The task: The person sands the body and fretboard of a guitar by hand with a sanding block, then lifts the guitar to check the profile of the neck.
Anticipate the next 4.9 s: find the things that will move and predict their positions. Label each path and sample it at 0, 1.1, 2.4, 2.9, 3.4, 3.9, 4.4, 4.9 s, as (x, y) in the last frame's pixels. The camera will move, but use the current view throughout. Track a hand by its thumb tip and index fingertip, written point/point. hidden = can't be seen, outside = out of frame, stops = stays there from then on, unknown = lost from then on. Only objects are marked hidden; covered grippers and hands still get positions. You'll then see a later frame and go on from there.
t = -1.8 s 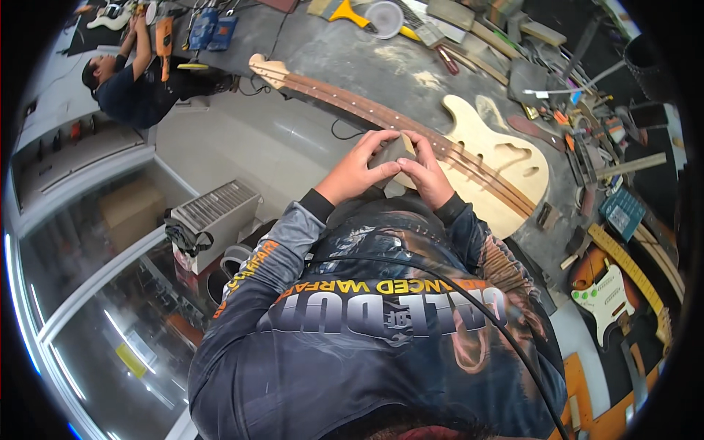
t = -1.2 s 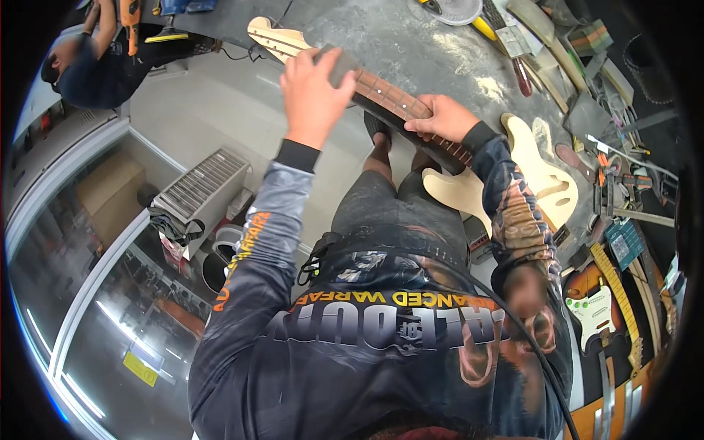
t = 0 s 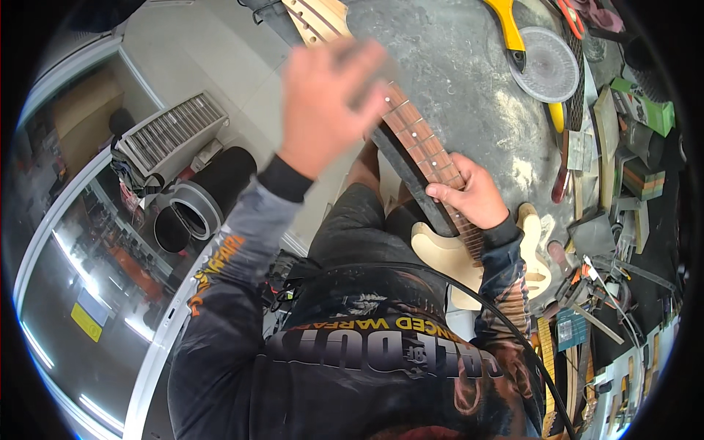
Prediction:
grey sanding block: (368, 70) (356, 74) (409, 102) (376, 81) (436, 147) (373, 68) (404, 105) (446, 164)
left hand: (400, 109)/(403, 73) (371, 92)/(364, 54) (412, 132)/(423, 97) (389, 104)/(391, 65) (427, 166)/(443, 138) (403, 112)/(410, 76) (414, 142)/(430, 115) (432, 158)/(443, 128)
right hand: (429, 187)/(437, 174) (443, 185)/(438, 173) (436, 190)/(435, 169) (477, 173)/(463, 159) (487, 170)/(475, 160) stops

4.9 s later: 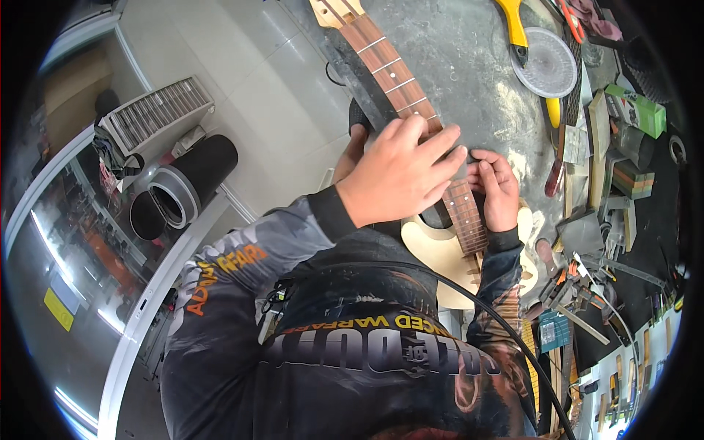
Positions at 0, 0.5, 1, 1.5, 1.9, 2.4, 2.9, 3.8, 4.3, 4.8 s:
grey sanding block: (445, 148) (381, 32) (464, 181) (473, 225) (478, 234) (444, 130) (454, 194) (482, 242) (384, 79) (466, 203)
left hand: (431, 142)/(444, 112) (401, 67)/(414, 38) (448, 183)/(469, 158) (456, 207)/(484, 189) (462, 211)/(484, 196) (436, 148)/(452, 124) (461, 235)/(486, 220) (468, 244)/(493, 232) (393, 93)/(399, 61) (457, 227)/(482, 215)
right hand: (484, 163)/(473, 154) (481, 161)/(470, 151) (520, 231)/(537, 220) (513, 228)/(535, 219) (513, 227)/(534, 216) (510, 225)/(532, 215) (508, 225)/(530, 216) (506, 224)/(529, 215) (504, 225)/(528, 217) (502, 235)/(524, 223)

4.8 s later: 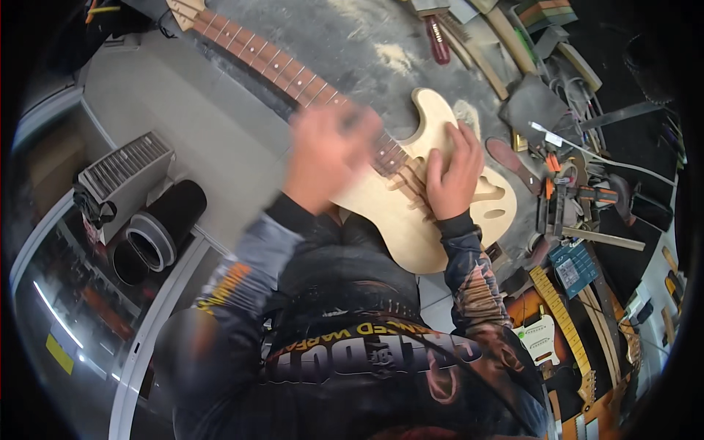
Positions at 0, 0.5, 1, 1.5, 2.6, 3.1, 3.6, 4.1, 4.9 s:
grey sanding block: (354, 123) (341, 123) (361, 131) (303, 78) (371, 145) (317, 96) (260, 51) (312, 92) (218, 29)
unfinished pale wood electric guitar: (398, 167) (396, 168) (397, 164) (389, 164) (396, 171) (391, 164) (400, 173) (397, 177) (383, 161)
left hand: (362, 156)/(376, 127) (364, 153)/(369, 121) (358, 147)/(371, 119) (339, 113)/(341, 81) (388, 173)/(396, 145) (268, 72)/(261, 45) (275, 77)/(274, 55) (302, 110)/(307, 81) (232, 37)/(233, 11)
right hand: (433, 153)/(447, 125) (431, 151)/(446, 124) (432, 149)/(449, 123) (426, 144)/(446, 120) (427, 146)/(446, 122) (429, 148)/(447, 122) (421, 158)/(438, 128) (379, 173)/(398, 137) (366, 162)/(382, 127)

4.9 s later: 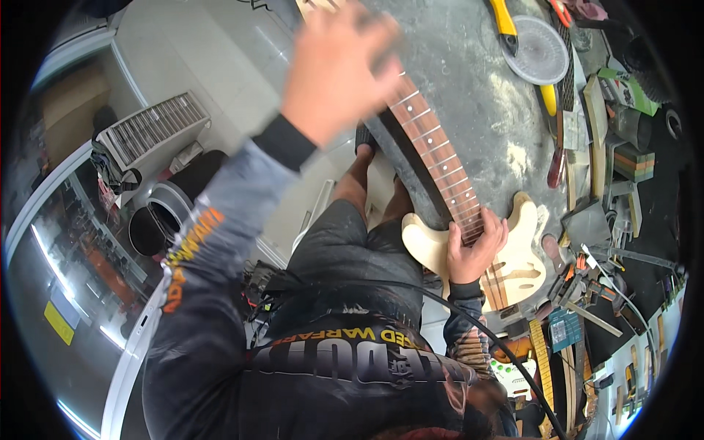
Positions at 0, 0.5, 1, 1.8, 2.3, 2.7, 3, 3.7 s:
grey sanding block: (376, 46) (354, 28) (355, 23) (480, 245) (458, 182) (470, 226) (464, 200) (479, 238)
unfinished pale wood electric guitar: (473, 235) (473, 239) (473, 241) (481, 249) (478, 246) (479, 247) stops
left hand: (392, 67)/(405, 34) (365, 43)/(367, 2) (373, 47)/(388, 13) (469, 233)/(489, 215) (458, 204)/(482, 187) (466, 222)/(492, 209) (473, 219)/(493, 202) (466, 252)/(492, 245)
right hand: (455, 226)/(485, 209) (451, 224)/(482, 207) (451, 226)/(483, 210) (490, 244)/(512, 230) (495, 243)/(512, 229) (502, 247)/(514, 232) stops

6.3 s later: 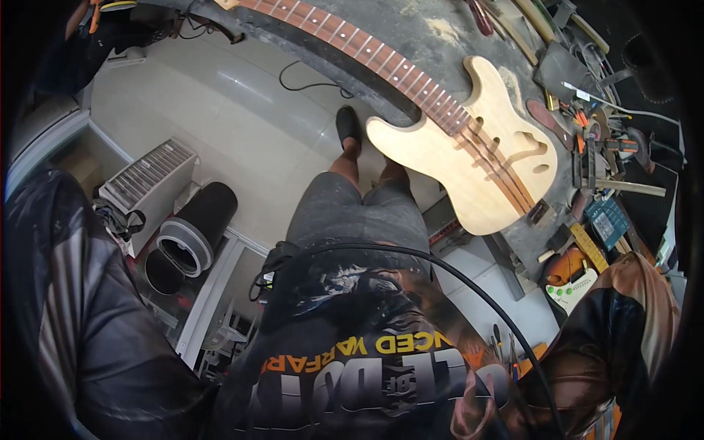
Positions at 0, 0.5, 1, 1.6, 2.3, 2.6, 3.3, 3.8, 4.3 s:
grey sanding block: hidden hidden (298, 11) (370, 47) (408, 74) (420, 80) (428, 83) (446, 105) (465, 120)

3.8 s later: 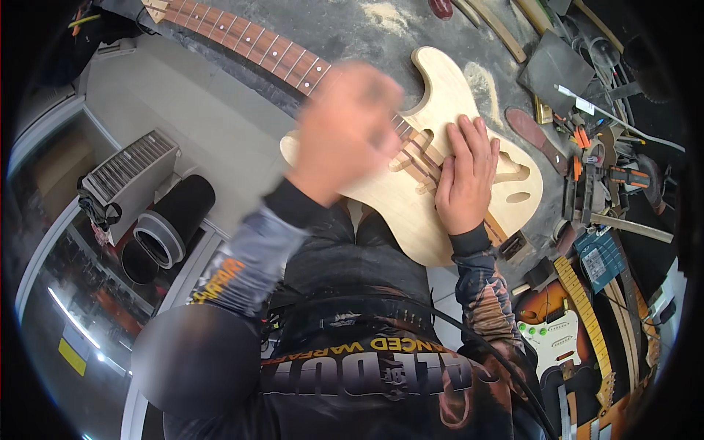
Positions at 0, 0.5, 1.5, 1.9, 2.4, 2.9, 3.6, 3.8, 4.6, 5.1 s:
grey sanding block: (377, 115) (404, 135) (402, 141) (403, 141) (400, 135) (292, 49) (362, 94) (392, 125) (185, 16) (238, 30)
unfinished pale wood electric guitar: (405, 141) hidden hidden hidden (425, 168) (405, 144) (408, 143) (424, 155) (417, 145) (364, 115)
left hand: (374, 118)/(385, 89) (393, 145)/(416, 117) (384, 142)/(403, 122) (373, 132)/(396, 104) (389, 156)/(414, 140) (313, 76)/(336, 49) (364, 126)/(384, 100) (380, 144)/(397, 124) (210, 22)/outside (237, 49)/(245, 15)

